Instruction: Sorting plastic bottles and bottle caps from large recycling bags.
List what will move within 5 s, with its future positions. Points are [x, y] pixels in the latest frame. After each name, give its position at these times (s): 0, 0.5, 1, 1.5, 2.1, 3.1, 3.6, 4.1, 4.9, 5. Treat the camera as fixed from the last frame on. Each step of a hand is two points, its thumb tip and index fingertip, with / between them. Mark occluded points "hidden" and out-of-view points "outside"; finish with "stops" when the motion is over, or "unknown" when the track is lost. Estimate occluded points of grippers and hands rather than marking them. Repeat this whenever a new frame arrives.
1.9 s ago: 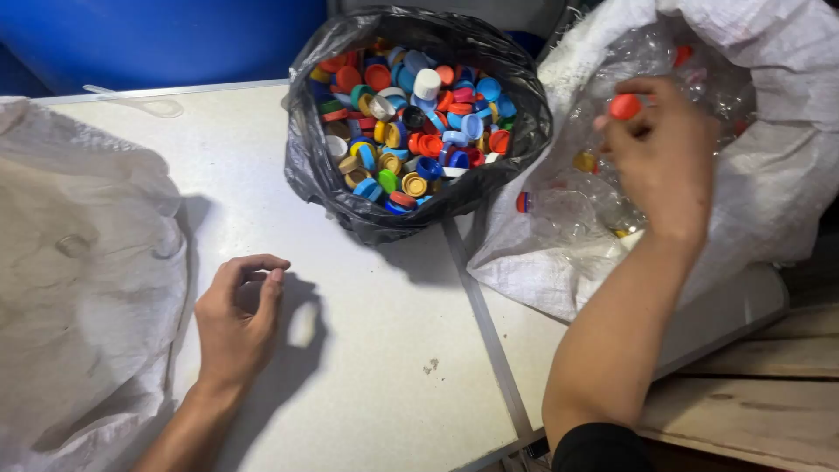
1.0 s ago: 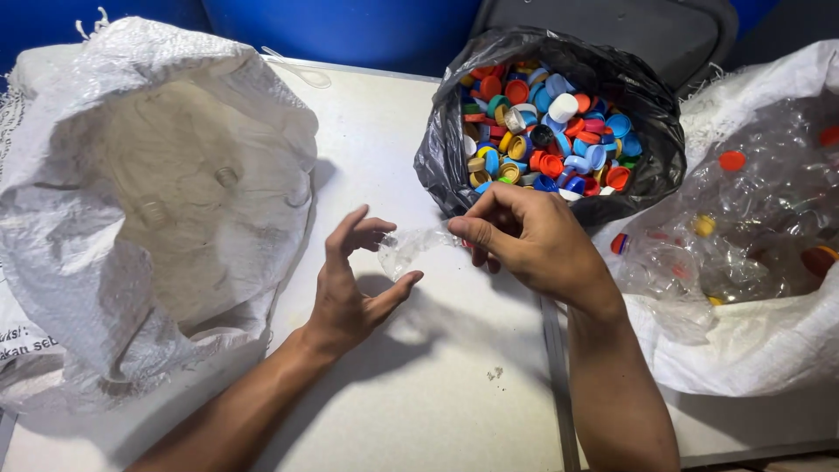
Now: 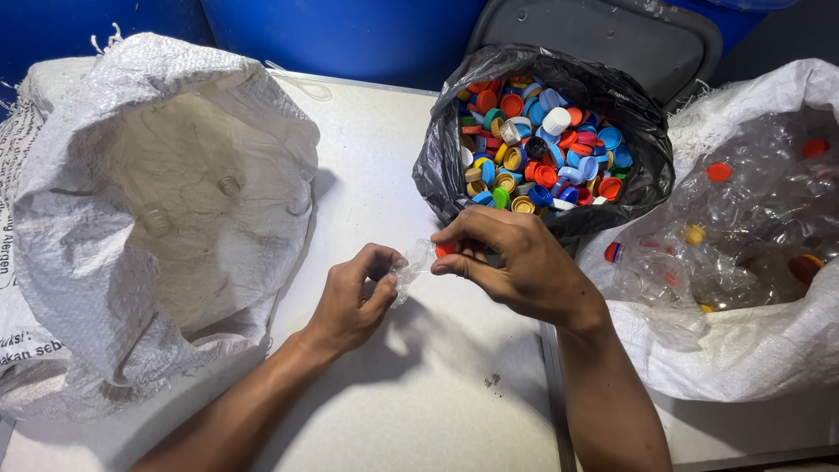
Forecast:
small clear bottle with red neck ring: [410, 266] [405, 277] [389, 295] [409, 289] [411, 245] [175, 217] stops
red bottle cap: [444, 250] [440, 260] [431, 262] hidden hidden hidden hidden hidden hidden hidden
clear bottle with teal neck ring: [728, 205] [728, 205] [728, 205] [728, 205] [728, 205] hidden hidden hidden outside [723, 87]
orange-red bottle cap: [718, 172] [718, 172] [718, 172] [718, 172] [718, 172] [718, 172] [718, 172] [727, 172] [789, 162] [807, 160]
left hand: [396, 274]/[400, 265] [396, 273]/[398, 284] [389, 280]/[396, 304] [387, 269]/[395, 296] [370, 247]/[399, 265] [393, 262]/[412, 257] [395, 262]/[413, 256] [392, 262]/[411, 257] [398, 267]/[414, 256] [403, 270]/[414, 256]
right hand: [433, 269]/[438, 245] [433, 279]/[430, 255] [440, 288]/[429, 280] [556, 189]/[559, 137] [447, 247]/[449, 224] [657, 220]/[678, 194] [715, 197]/[746, 160] [716, 195]/[722, 161] outside/[828, 168] [822, 166]/[801, 158]

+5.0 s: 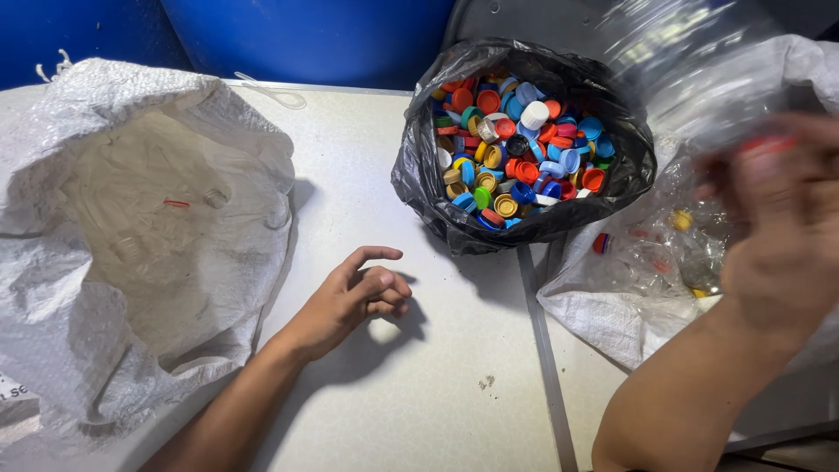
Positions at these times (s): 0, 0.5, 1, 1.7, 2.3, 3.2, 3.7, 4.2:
clear bottle with teal neck ring: [688, 72] [428, 255] [421, 266] [410, 271] [415, 199] [134, 252] stops
orange-red bottle cap: [764, 147] [467, 226] [483, 212] [517, 183] hidden hidden hidden hidden
left hand: [388, 274]/[400, 258] [402, 314]/[401, 243] [401, 298]/[409, 270] [384, 280]/[408, 287] [331, 250]/[330, 222] [341, 253]/[297, 217] [341, 260]/[303, 219] [377, 277]/[332, 215]
right hand: [792, 146]/[771, 138] [441, 215]/[479, 238] [442, 223]/[475, 245] [546, 240]/[527, 219] [419, 206]/[431, 171] [661, 197]/[690, 169] [667, 206]/[673, 188] unknown

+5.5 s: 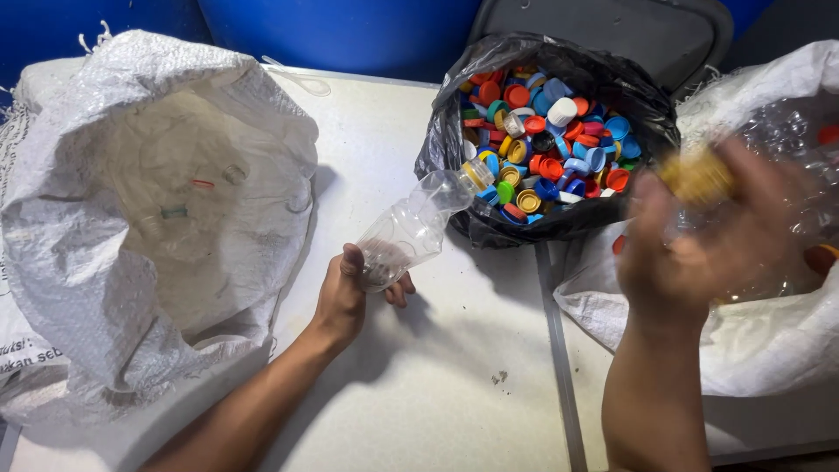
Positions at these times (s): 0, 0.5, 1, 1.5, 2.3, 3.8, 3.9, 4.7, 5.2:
clear bottle with yellow neck ring: [417, 226] [440, 241] [382, 190] [205, 202] stops
crumpled clear bottle with red neck ring: hidden hidden hidden hidden hidden [799, 154] [837, 143] [432, 203] [425, 317]
red bottle cap: hidden hidden hidden hidden hidden [724, 154] [751, 134] [367, 249] [408, 248]
left hand: [344, 258]/[405, 278] [368, 264]/[409, 282] [367, 239]/[331, 208] [375, 254]/[329, 218] [364, 256]/[331, 213] [385, 256]/[361, 224] [386, 257]/[362, 225] [386, 255]/[373, 211] [414, 274]/[409, 233]
right hand: [622, 155]/[689, 103] [509, 258]/[501, 187] [459, 185]/[470, 142] [314, 282]/[305, 253] [381, 270]/[353, 222] [829, 155]/outside outside [498, 180]/[483, 146] [431, 289]/[445, 268]

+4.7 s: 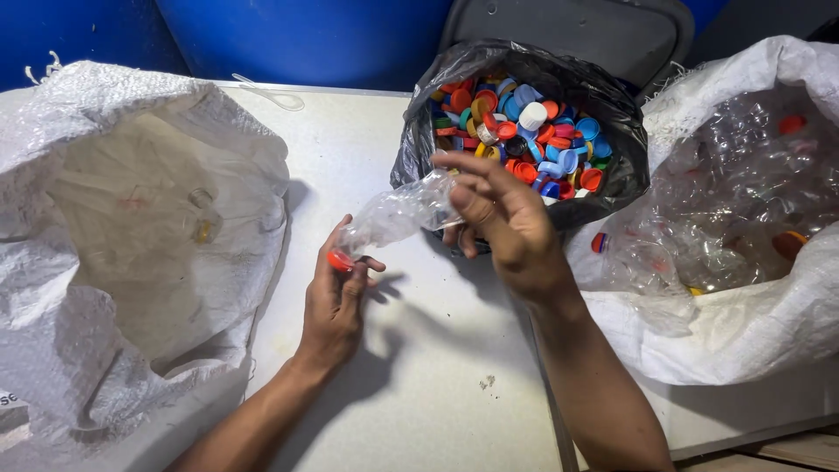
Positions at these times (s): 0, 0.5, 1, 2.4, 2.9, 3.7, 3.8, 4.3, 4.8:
crumpled clear bottle with red neck ring: [404, 212] [404, 325] [395, 338] [392, 333] [366, 270] [178, 196] [188, 200] hidden hidden
red bottle cap: [341, 261] [384, 257] [411, 272] hidden hidden hidden hidden hidden hidden
white woven sack with black print: [135, 246] [135, 246] [135, 246] [135, 246] [135, 246] [135, 246] [135, 246] [111, 237] [112, 253]
left hand: [362, 266]/[348, 222] [392, 284]/[385, 242] [401, 302]/[395, 246] [390, 284]/[394, 255] [328, 237]/[356, 238] [295, 246]/[227, 220] [303, 248]/[251, 221] [327, 257]/[279, 225] [330, 262]/[279, 223]
right hand: [465, 188]/[450, 154] [407, 299]/[421, 276] [392, 283]/[432, 273] [482, 267]/[465, 210] [385, 346]/[362, 288] [195, 192]/[198, 154] [201, 223]/[198, 176] [131, 258]/[115, 206] [90, 276]/[79, 235]

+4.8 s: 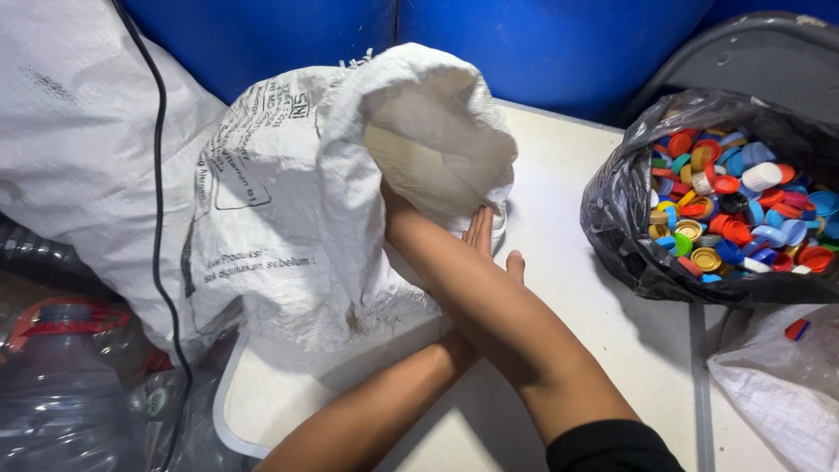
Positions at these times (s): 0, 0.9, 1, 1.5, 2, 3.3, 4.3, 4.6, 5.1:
clear bottle with blue neck ring: hidden hidden hidden hidden outside [573, 316] [567, 313] [571, 314] [634, 173]
red bottle cap: hidden hidden hidden hidden outside [590, 260] [656, 224] [703, 193] [703, 193]
white woven sack with black print: [347, 197] [365, 201] stops
left hand: [518, 256]/[484, 209] [525, 265]/[501, 214] [525, 263]/[508, 220] [526, 257]/[515, 230] [547, 261]/[520, 228] [565, 285]/[559, 271] [568, 285]/[561, 274] [571, 286]/[562, 274] [550, 255]/[549, 272]
right hand: [330, 211]/[327, 176] [807, 320]/[820, 242] outside outside outside [617, 277]/[604, 260] [705, 250]/[705, 199] [651, 276]/[655, 231] [653, 162]/[700, 132]

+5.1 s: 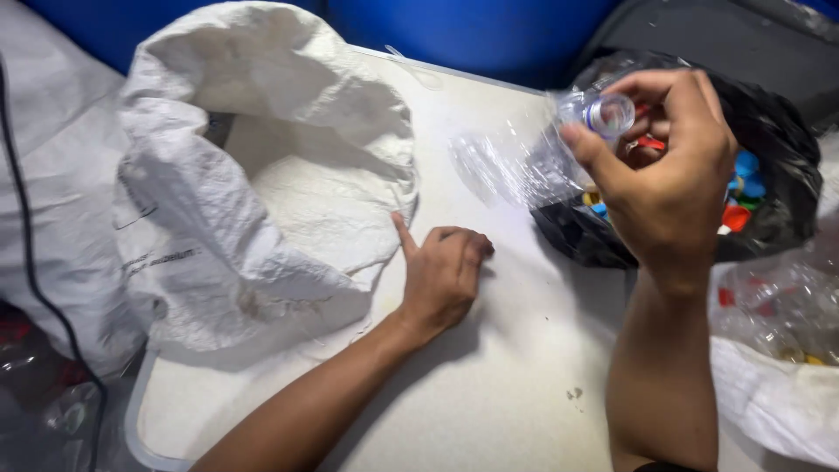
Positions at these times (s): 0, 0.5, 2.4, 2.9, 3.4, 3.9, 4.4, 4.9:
white woven sack with black print: [262, 184] [271, 182] [414, 104] [451, 137] [359, 123] [377, 157] [371, 148] [452, 152]
left hand: [482, 238]/[487, 254] [488, 273]/[481, 253] [31, 23]/[65, 33] [257, 78]/[249, 93] [530, 274]/[459, 139] [365, 141]/[387, 169] [399, 158]/[385, 170] [559, 308]/[594, 262]
right hand: [559, 139]/[601, 107] [221, 113]/[246, 20] unknown

